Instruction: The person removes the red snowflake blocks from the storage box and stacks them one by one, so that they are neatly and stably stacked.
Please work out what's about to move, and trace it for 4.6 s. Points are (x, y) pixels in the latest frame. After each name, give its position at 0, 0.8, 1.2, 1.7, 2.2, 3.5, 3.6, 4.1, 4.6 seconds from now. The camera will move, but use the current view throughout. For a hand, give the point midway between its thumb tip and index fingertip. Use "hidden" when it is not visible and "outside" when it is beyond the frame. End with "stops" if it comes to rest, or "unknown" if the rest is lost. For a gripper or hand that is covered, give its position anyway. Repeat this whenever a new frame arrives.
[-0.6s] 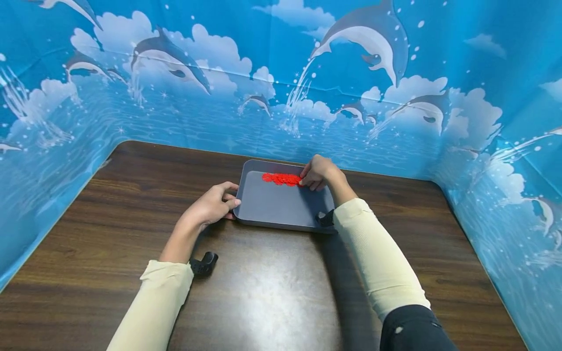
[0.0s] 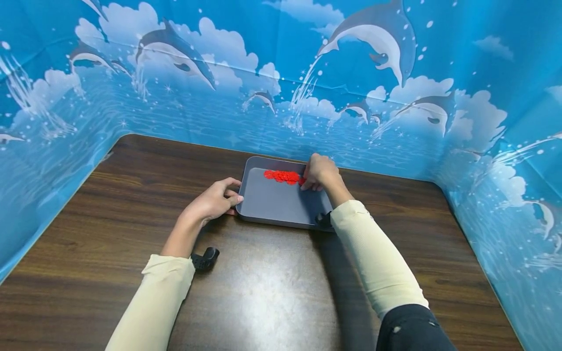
red snowflake block: (302, 180) (307, 173) (319, 173) (353, 180) (356, 199) stops
right hand: (297, 184) (299, 176) (313, 172) (347, 178) (352, 195) (311, 173) (306, 176) (300, 183) (301, 185)

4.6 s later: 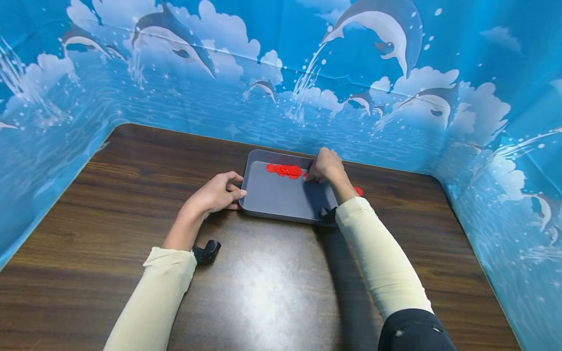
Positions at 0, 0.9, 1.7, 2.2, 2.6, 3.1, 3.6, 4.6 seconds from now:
red snowflake block: (306, 175) (320, 176) (361, 182) (358, 190) stops
right hand: (302, 178) (317, 173) (357, 179) (355, 188) (355, 187) (354, 179) (323, 165) (290, 174)

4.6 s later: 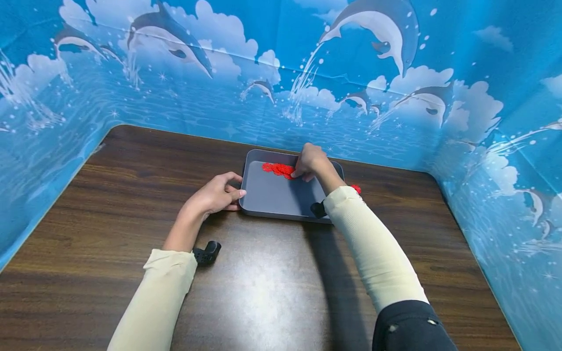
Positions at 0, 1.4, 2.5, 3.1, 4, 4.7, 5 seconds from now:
red snowflake block: (291, 172) (313, 165) hidden (355, 187) stops
right hand: (288, 173) (309, 163) unknown

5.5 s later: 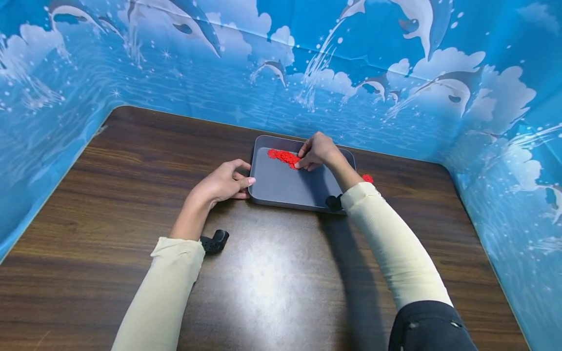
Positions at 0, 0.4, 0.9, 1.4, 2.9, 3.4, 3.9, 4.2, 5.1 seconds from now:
red snowflake block: (296, 160) (297, 161) (307, 158) (340, 153) (368, 178) stops
right hand: (291, 162) (292, 162) (302, 156) (336, 150) (367, 175) (355, 157) (318, 153) (295, 158) (288, 166)

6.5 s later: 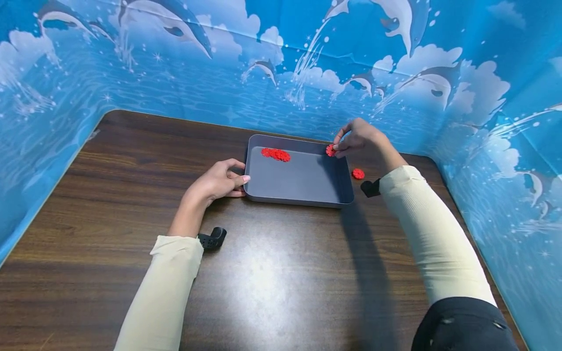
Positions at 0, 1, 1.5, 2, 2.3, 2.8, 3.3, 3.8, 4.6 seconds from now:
red snowflake block: (331, 150) (360, 170) stops
red snowflake block: hidden hidden hidden hidden (285, 155) (285, 155) (282, 154) (284, 153) (306, 150)
right hand: (327, 148) (359, 167) (358, 169) (352, 157) (336, 148) (301, 145) (277, 155) (279, 155) (301, 148)

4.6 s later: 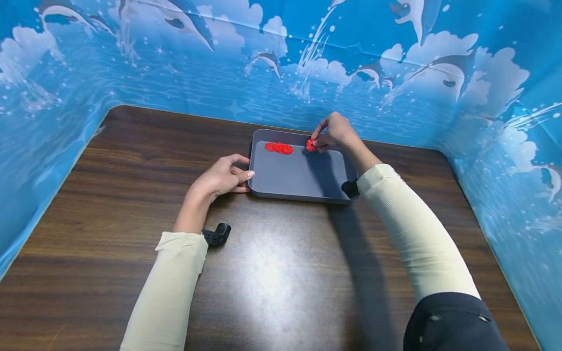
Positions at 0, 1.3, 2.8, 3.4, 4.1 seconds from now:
red snowflake block: (311, 145) (367, 162) (365, 166) stops
right hand: (306, 143) (365, 159) (347, 149) (315, 140) (280, 146)

